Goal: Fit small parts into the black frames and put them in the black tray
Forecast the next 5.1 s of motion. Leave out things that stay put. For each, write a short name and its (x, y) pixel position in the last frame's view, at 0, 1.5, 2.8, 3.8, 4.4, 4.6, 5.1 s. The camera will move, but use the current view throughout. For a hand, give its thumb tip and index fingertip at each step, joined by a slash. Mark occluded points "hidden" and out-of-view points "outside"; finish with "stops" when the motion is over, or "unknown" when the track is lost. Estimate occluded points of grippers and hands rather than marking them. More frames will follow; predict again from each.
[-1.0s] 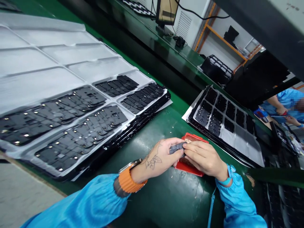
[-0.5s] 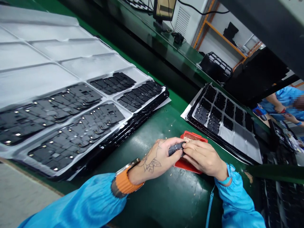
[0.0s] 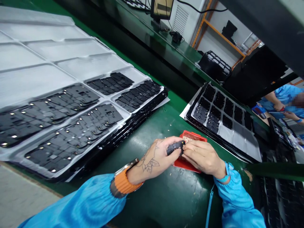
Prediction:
black plastic frame: (175, 147) (174, 146) (204, 138) (185, 140) (184, 144) stops
right hand: (184, 156)/(183, 154) (178, 156)/(174, 150) (206, 139)/(206, 140) (191, 141)/(187, 137) (191, 138)/(185, 140) stops

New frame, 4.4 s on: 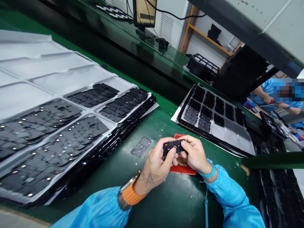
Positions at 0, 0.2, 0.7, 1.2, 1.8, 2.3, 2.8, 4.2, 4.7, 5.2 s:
black plastic frame: (174, 147) (175, 148) (174, 146) (173, 145) (166, 143) (170, 144) (173, 148) (207, 119) (221, 121) hidden
black plastic frame: (141, 147) (141, 147) (141, 147) (141, 147) (141, 147) (141, 147) (141, 147) (141, 147) (148, 148) (155, 149)
left hand: (174, 149)/(174, 141) (175, 150)/(176, 143) (170, 144)/(173, 145) (170, 143)/(171, 141) (170, 142)/(165, 132) (171, 145)/(172, 133) (174, 151)/(175, 141) (162, 141)/(158, 127) unknown
right hand: (181, 140)/(176, 143) (181, 141)/(177, 144) (180, 141)/(177, 144) (177, 141)/(177, 144) (174, 146)/(173, 146) (180, 149)/(178, 151) (182, 156)/(187, 157) (211, 124)/(207, 121) (222, 123)/(220, 119) (202, 133)/(199, 132)

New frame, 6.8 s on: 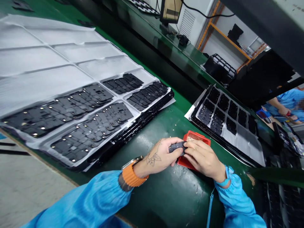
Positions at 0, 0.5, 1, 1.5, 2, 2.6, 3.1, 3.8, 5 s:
black plastic frame: (177, 147) (177, 148) (178, 144) (181, 142) (182, 140) (182, 141) (179, 142) (179, 143) (192, 144)
left hand: (183, 149)/(185, 149) (182, 150)/(185, 150) (179, 148)/(181, 139) (179, 145)/(180, 139) (180, 144)/(182, 137) (180, 144)/(182, 136) (181, 147)/(183, 139) (180, 148)/(181, 142) (187, 142)/(189, 138)
right hand: (186, 156)/(186, 153) (186, 156)/(186, 156) (197, 144)/(195, 145) (193, 146)/(190, 140) (197, 144)/(196, 143) (197, 149)/(193, 142) (182, 154)/(179, 147) (182, 153)/(180, 148) (196, 146)/(196, 142)

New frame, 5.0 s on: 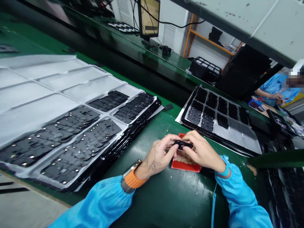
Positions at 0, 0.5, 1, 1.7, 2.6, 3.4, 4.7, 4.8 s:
black plastic frame: (182, 144) (203, 138) (200, 134) (180, 141) (181, 144) (177, 147) stops
black plastic frame: (168, 108) (164, 124) (160, 140) (149, 148) stops
left hand: (177, 144)/(179, 139) (176, 110)/(171, 106) (160, 141)/(162, 135) (179, 142)/(178, 136) (179, 142)/(180, 141) (173, 140)/(174, 144) (178, 146)/(178, 140) (178, 147)/(179, 142)
right hand: (186, 146)/(185, 141) (204, 140)/(207, 141) (205, 137)/(198, 130) (185, 137)/(183, 138) (186, 137)/(186, 141) (181, 143)/(183, 146) (184, 151)/(183, 151) (184, 148)/(183, 149)

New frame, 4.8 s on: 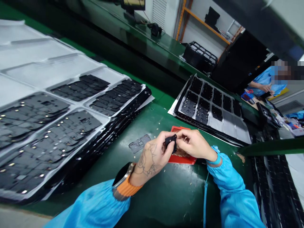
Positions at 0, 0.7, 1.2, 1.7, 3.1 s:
black plastic frame: (171, 142) (183, 134) (221, 114) hidden hidden
left hand: (172, 141)/(173, 136) (174, 144)/(172, 129) (172, 142)/(173, 133) (177, 142)/(181, 142) (178, 145)/(176, 148)
right hand: (178, 142)/(177, 143) (192, 128)/(190, 126) (220, 115)/(218, 113) (183, 143)/(178, 142) (195, 159)/(184, 151)

